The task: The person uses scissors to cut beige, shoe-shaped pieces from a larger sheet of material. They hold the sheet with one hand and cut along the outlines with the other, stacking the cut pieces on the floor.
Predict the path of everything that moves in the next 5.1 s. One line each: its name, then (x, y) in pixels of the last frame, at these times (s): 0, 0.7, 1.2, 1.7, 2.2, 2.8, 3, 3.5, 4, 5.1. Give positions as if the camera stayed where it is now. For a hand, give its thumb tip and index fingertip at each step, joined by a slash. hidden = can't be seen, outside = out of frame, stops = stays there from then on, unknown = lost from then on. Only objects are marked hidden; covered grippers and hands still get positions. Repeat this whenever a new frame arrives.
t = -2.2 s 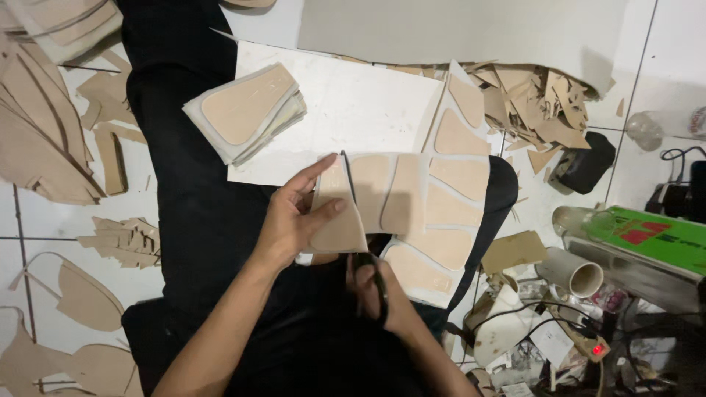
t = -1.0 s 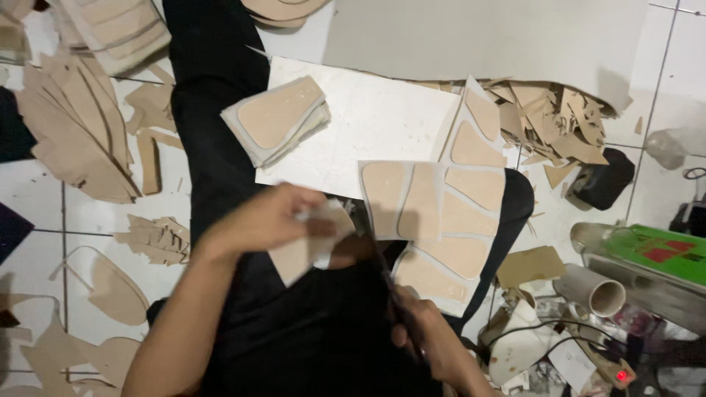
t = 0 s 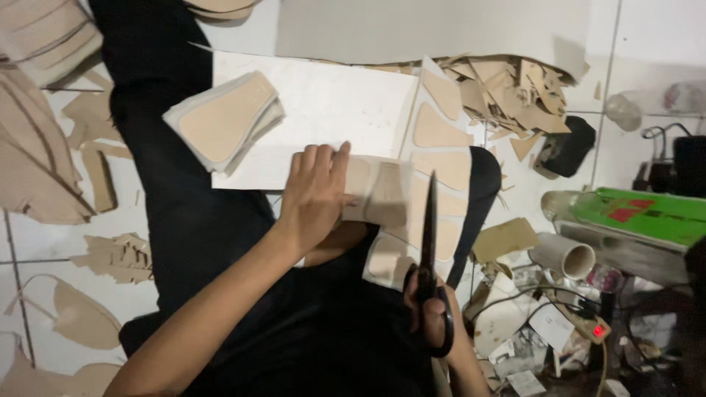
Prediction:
black scissors: (428, 270) (374, 280) (358, 252) (356, 248) (359, 216) (357, 241) (359, 226) (346, 220) (381, 240) (384, 282)
beige shoe-shaped piece: (353, 187) (325, 130) (317, 160) (327, 184) (327, 181) (290, 152) (299, 165) (284, 163) (223, 105) (223, 105)
beige shoe-shaped piece: (388, 194) (366, 137) (365, 156) (371, 180) (374, 171) (366, 145) (366, 145) (366, 145) (366, 145) (302, 238)
left hand: (357, 196)/(347, 147) (335, 161)/(336, 133) (337, 188)/(333, 162) (337, 189)/(333, 162) (338, 190)/(335, 155) (331, 162)/(315, 133) (341, 176)/(325, 149) (325, 171)/(308, 145) (323, 157)/(325, 144) (367, 232)/(306, 197)
right hand: (439, 300)/(411, 304) (388, 308)/(356, 301) (369, 277)/(347, 286) (357, 262)/(343, 287) (368, 233)/(351, 272) (362, 292)/(340, 259) (362, 275)/(339, 206) (341, 260)/(332, 227) (382, 261)/(361, 275) (399, 336)/(362, 277)

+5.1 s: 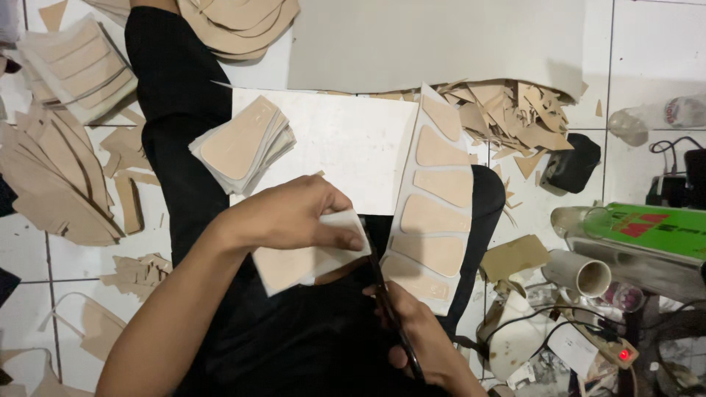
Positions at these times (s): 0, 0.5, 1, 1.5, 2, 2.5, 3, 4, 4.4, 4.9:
black scissors: (385, 298) (386, 294) (413, 277) (464, 289) (515, 235) (671, 220) (417, 255) (363, 281) (362, 288) (355, 266)
beige shoe-shaped piece: (307, 256) (312, 257) (260, 188) (245, 134) (239, 137) stops
long strip of beige shapes: (438, 198) (438, 198) (438, 198) (438, 198) (438, 216) (530, 164) (357, 169) (360, 176) stops
left hand: (367, 250)/(310, 219) (369, 254)/(347, 254) (277, 150)/(292, 150) (307, 170)/(302, 148) (414, 243)/(385, 211) (408, 278)/(411, 219) (325, 191)/(317, 176) (341, 224)/(338, 196) (338, 211)/(333, 182) (333, 204)/(327, 179)
right hand: (397, 348)/(366, 295) (397, 337)/(385, 319) (420, 307)/(399, 310) (460, 299)/(446, 298) (468, 239)/(487, 245) (609, 190)/(619, 186) (394, 278)/(397, 276) (366, 300)/(354, 312) (356, 303)/(358, 327) (352, 282)/(352, 308)

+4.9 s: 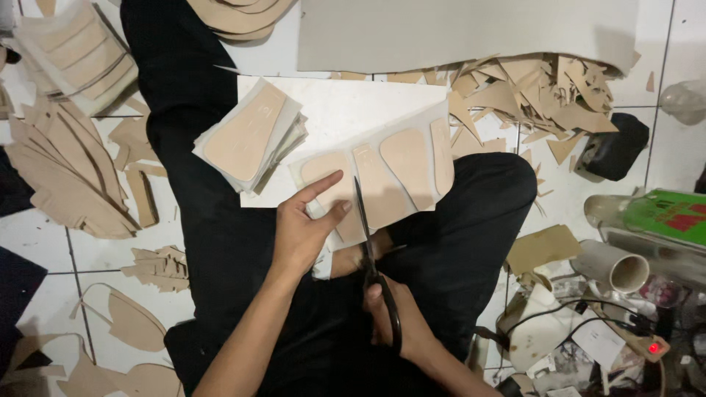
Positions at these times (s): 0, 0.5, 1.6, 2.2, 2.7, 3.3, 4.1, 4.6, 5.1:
black scissors: (372, 265) (376, 230) (372, 270) (359, 271) (385, 272) (386, 267) (204, 34) (214, 74) (245, 70)
beige shoe-shaped piece: (329, 193) (329, 198) (294, 203) (231, 178) (231, 153) (224, 92) (228, 106) (238, 139) (242, 139)
stack of beige pieces: (250, 138) (250, 138) (250, 138) (250, 138) (250, 138) (229, 133) (237, 131) (242, 148) (247, 145)
left hand: (347, 202)/(340, 173) (347, 206)/(341, 175) (343, 214)/(333, 188) (277, 197)/(280, 180) (311, 134)/(260, 96) (279, 108)/(268, 93) (281, 138)/(277, 107) (262, 178)/(234, 133) (282, 182)/(229, 96)
right hand: (368, 285)/(369, 306) (374, 248)/(371, 268) (374, 320)/(354, 293) (358, 293)/(355, 305) (379, 286)/(370, 303) (377, 286)/(372, 299) (230, 88)/(232, 51) (254, 112)/(242, 86) (247, 115)/(246, 95)

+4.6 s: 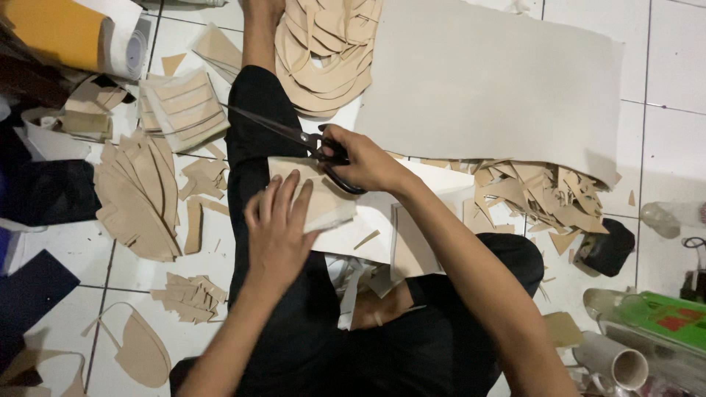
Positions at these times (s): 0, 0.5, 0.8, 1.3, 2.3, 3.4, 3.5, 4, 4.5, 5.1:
black scissors: (303, 141) (332, 143) (431, 142) (516, 328) (438, 360) (413, 320) (413, 322) (398, 301) (388, 292) (395, 339)
long strip of beige shapes: (419, 237) (419, 237) (419, 237) (432, 228) (426, 238) (423, 237) (422, 237) (420, 242) (430, 246) (430, 246)
beige shoe-shaped piece: (309, 191) (316, 191) (323, 188) (312, 190) stops
beige shoe-shaped piece: hidden hidden hidden hidden (367, 248) (362, 255) (361, 255) (361, 262) (364, 271) (332, 327)
stack of beige pieces: (310, 198) (317, 197) (324, 194) (316, 200) stops
left hand: (323, 224)/(315, 186) (341, 229)/(316, 158) (337, 218)/(321, 162) (417, 241)/(394, 219) (377, 260)/(376, 239) (378, 270)/(369, 242) (374, 264)/(365, 235) (368, 261)/(359, 231) (367, 273)/(356, 239) (370, 313)/(362, 313)
right hand: (325, 173)/(321, 152) (326, 174)/(326, 159) (409, 173)/(420, 155) (492, 334)/(487, 326) (441, 385)/(419, 378) (415, 338)/(420, 359) (415, 340)/(419, 358) (407, 317)/(401, 345) (390, 314)/(381, 341) (416, 387)/(387, 353)

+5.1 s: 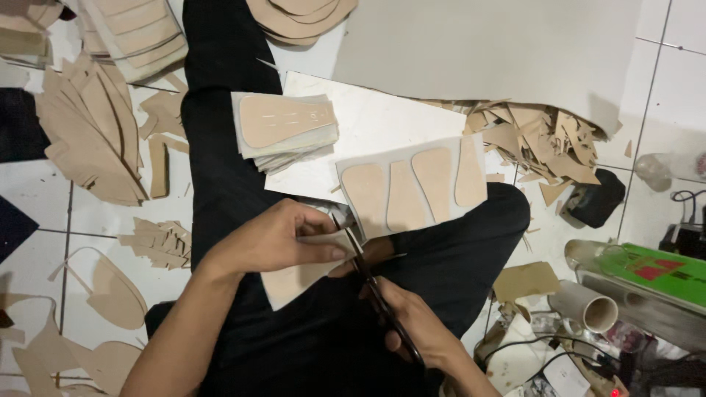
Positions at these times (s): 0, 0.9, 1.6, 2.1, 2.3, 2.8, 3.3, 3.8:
black scissors: (372, 283) (388, 291) (456, 297) (408, 301) (394, 281) (385, 292) (384, 272) (384, 247)
beige shoe-shaped piece: (303, 270) (289, 137) (281, 125) stops
left hand: (345, 257)/(337, 256) (319, 131)/(325, 105) (361, 224)/(361, 226) (384, 225)/(383, 203) (382, 228)/(380, 205) (380, 217)/(377, 194) (376, 222)/(372, 193) (366, 211)/(361, 171)
right hand: (389, 330)/(364, 298) (387, 314)/(383, 320) (458, 316)/(429, 325) (413, 312)/(388, 318) (401, 297)/(375, 304) (383, 297)/(373, 332) (381, 278)/(372, 316) (397, 259)/(369, 286)

